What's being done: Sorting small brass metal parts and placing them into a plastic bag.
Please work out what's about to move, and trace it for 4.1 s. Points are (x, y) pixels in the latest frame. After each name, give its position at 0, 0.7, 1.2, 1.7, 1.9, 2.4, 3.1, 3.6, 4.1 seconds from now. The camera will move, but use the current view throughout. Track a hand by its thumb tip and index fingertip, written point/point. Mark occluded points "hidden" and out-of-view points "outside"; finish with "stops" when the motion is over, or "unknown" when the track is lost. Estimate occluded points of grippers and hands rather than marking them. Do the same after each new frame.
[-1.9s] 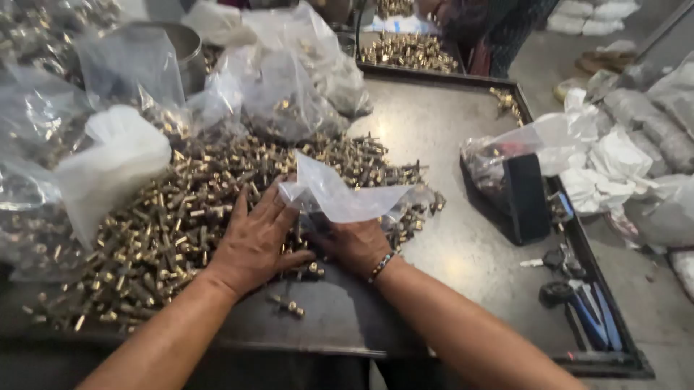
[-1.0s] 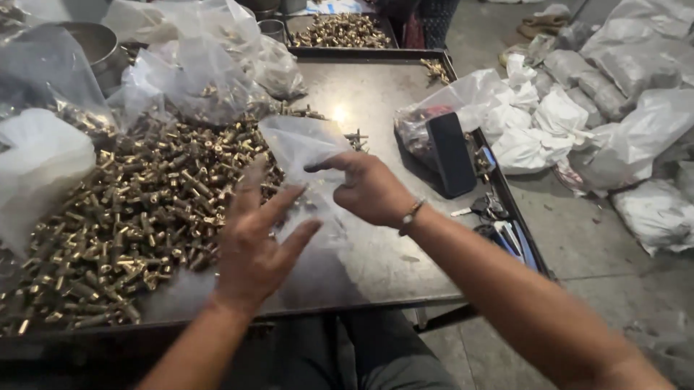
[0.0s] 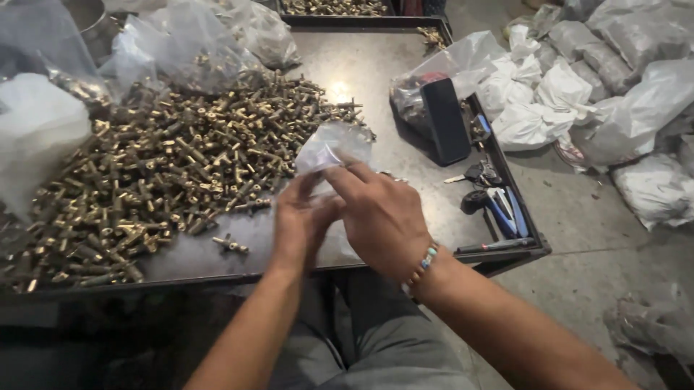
clear plastic bag: (331, 165) (347, 200) (334, 199) (312, 192) (334, 196) (352, 206) (373, 188) (381, 203) (381, 205)
handful of brass parts: hidden hidden hidden hidden hidden hidden (268, 210) (303, 246) (310, 243)
left hand: (339, 199)/(327, 170) (286, 214)/(271, 184) (289, 223)/(282, 201) (279, 200)/(270, 185) (270, 211)/(262, 182) (341, 208)/(319, 189) (274, 212)/(257, 192) (285, 263)/(278, 229) (299, 231)/(300, 209)
right hand: (351, 202)/(325, 169) (360, 202)/(348, 168) (352, 188)/(327, 163) (324, 210)/(285, 195) (351, 187)/(315, 164) (359, 208)/(332, 171) (400, 180)/(394, 149) (406, 205)/(409, 166) (406, 205)/(412, 166)

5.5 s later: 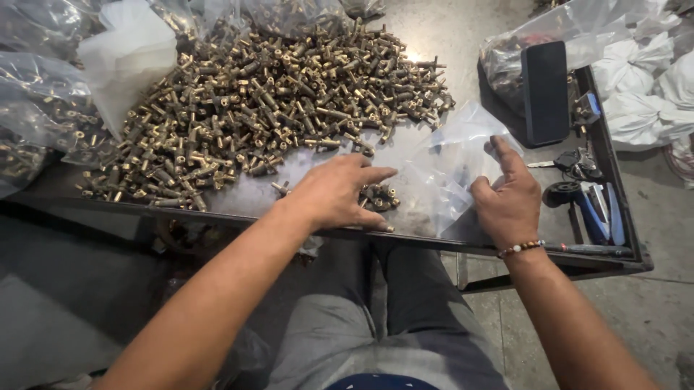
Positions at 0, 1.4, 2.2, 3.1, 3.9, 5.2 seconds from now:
clear plastic bag: (453, 171) (412, 173) (444, 175) (466, 162) (478, 164) (477, 162)
handful of brass parts: (376, 198) (370, 163) (427, 167) hidden hidden hidden
handful of brass parts: hidden hidden hidden (284, 181) (343, 182) (373, 198)
left hand: (382, 227)/(393, 167) (393, 149)/(394, 138) (402, 157)/(414, 143) (306, 213)/(284, 162) (335, 195)/(348, 156) (388, 232)/(412, 220)
right hand: (480, 180)/(497, 138) (427, 175)/(430, 129) (471, 181)/(470, 137) (466, 192)/(483, 158) (468, 192)/(487, 157) (471, 193)/(490, 155)

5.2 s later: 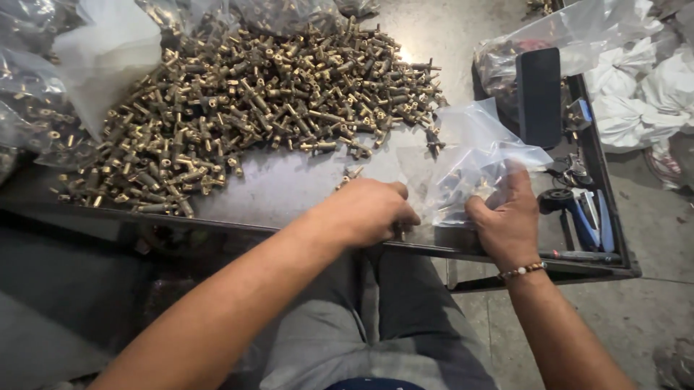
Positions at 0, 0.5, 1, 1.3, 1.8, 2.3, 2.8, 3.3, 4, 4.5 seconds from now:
clear plastic bag: (479, 165) (482, 168) (467, 167) (448, 157) (498, 122) (507, 143) (526, 133) (532, 146) (494, 161) (493, 164)
handful of brass parts: (374, 200) (357, 193) (352, 196) (350, 177) (469, 156) (468, 164) hidden hidden hidden hidden
handful of brass parts: hidden hidden hidden hidden hidden (335, 140) (324, 169) (328, 169) (370, 215) (375, 215)
left hand: (389, 235)/(413, 223) (329, 153)/(328, 142) (372, 219)/(364, 180) (382, 198)/(377, 175) (483, 128)/(471, 97) (346, 155)/(341, 124) (406, 194)/(411, 164) (435, 145)/(440, 129) (340, 220)/(345, 187) (357, 229)/(356, 197)
right hand: (473, 196)/(492, 158) (474, 196)/(499, 152) (471, 193)/(492, 144) (466, 173)/(483, 110) (497, 159)/(519, 96) (514, 175)/(543, 137) (540, 149)/(573, 95) (540, 185)/(567, 156) (486, 198)/(518, 155) (487, 197)/(526, 150)

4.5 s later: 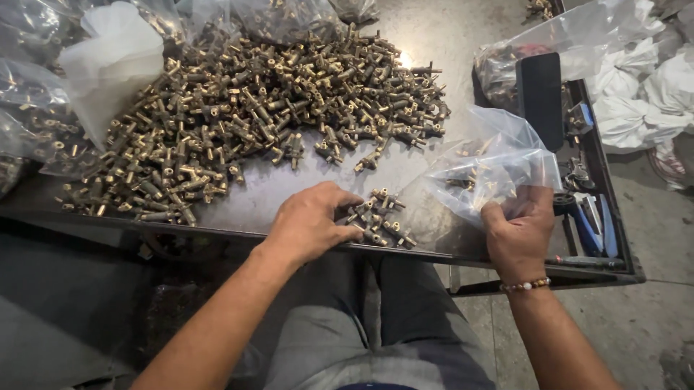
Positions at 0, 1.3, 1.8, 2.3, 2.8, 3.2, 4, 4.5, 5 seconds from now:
clear plastic bag: (493, 168) (503, 149) (509, 136) (529, 109) (535, 131) (522, 150) (497, 156) stops
handful of brass parts: (376, 219) (418, 213) (414, 171) (499, 145) (486, 147) hidden hidden hidden hidden
handful of brass parts: hidden hidden hidden hidden hidden (350, 148) (371, 216) stops
left hand: (359, 234)/(358, 202) (420, 232)/(429, 208) (434, 185)/(430, 166) (515, 157)/(506, 138) (499, 114)/(503, 111) (378, 150)/(364, 119) (346, 208)/(359, 184) (388, 155)/(376, 138) (358, 177)/(355, 163)
right hand: (488, 201)/(526, 155) (502, 182)/(527, 138) (505, 173)/(521, 121) (502, 178)/(527, 99) (512, 159)/(534, 90) (493, 196)/(529, 138) (482, 197)/(513, 143) stops

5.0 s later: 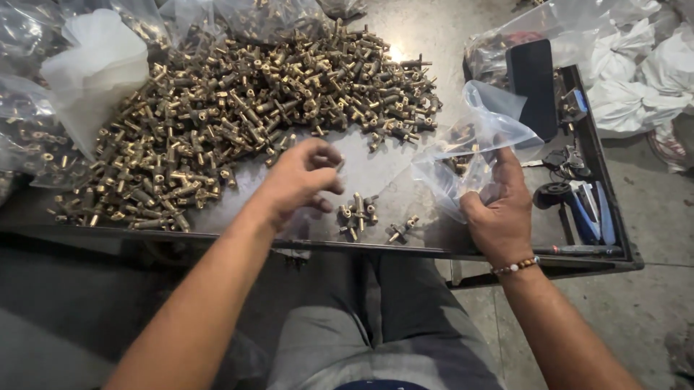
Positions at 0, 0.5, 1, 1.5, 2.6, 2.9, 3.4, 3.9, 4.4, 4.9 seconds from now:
clear plastic bag: (472, 149) (472, 147) (474, 144) (467, 140) (497, 116) (490, 112) (466, 151) stops
handful of brass parts: (361, 216) (369, 209) (355, 200) (365, 196) (463, 144) (454, 152) (441, 186) (441, 214) (401, 211) (364, 207)
single brass valve part: hidden hidden hidden hidden (493, 144) (485, 149) (499, 167) (470, 67) (458, 34) (441, 29)
left hand: (343, 176)/(341, 161) (408, 216)/(417, 199) (375, 201)/(360, 173) (371, 219)/(376, 189) (476, 167)/(486, 122) (472, 171)/(475, 132) (447, 211)/(450, 175) (452, 230)/(456, 213) (388, 206)/(404, 183) (331, 190)/(373, 168)
right hand: (467, 191)/(495, 135) (466, 190)/(495, 134) (468, 185)/(499, 131) (479, 169)/(499, 95) (476, 182)/(494, 107) (484, 168)/(482, 140) (496, 179)/(504, 157) (486, 57)/(478, 57) (469, 20)/(469, 4) (410, 191)/(411, 160)

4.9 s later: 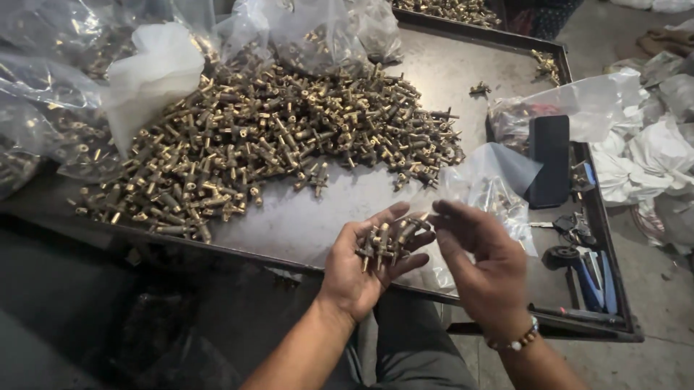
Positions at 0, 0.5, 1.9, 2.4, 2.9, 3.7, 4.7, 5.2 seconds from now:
clear plastic bag: (488, 193) (488, 193) (481, 188) (502, 205) (487, 201) (492, 218) (491, 217) (479, 217)
handful of brass parts: (390, 241) (364, 236) (394, 231) (475, 191) (468, 188) (463, 217) (477, 229) (456, 232)
left hand: (367, 222)/(406, 206) (359, 210)/(372, 198) (389, 216)/(401, 197) (490, 192)/(481, 184) (493, 191)/(491, 189) (459, 198)/(456, 196) (450, 211)/(458, 203) (358, 176)/(346, 146)
right hand: (444, 234)/(448, 206) (420, 224)/(424, 194) (460, 225)/(477, 211) (491, 255)/(496, 245) (489, 245)/(498, 205) (483, 268)/(513, 209) (475, 254)/(514, 192) (473, 251)/(504, 199)

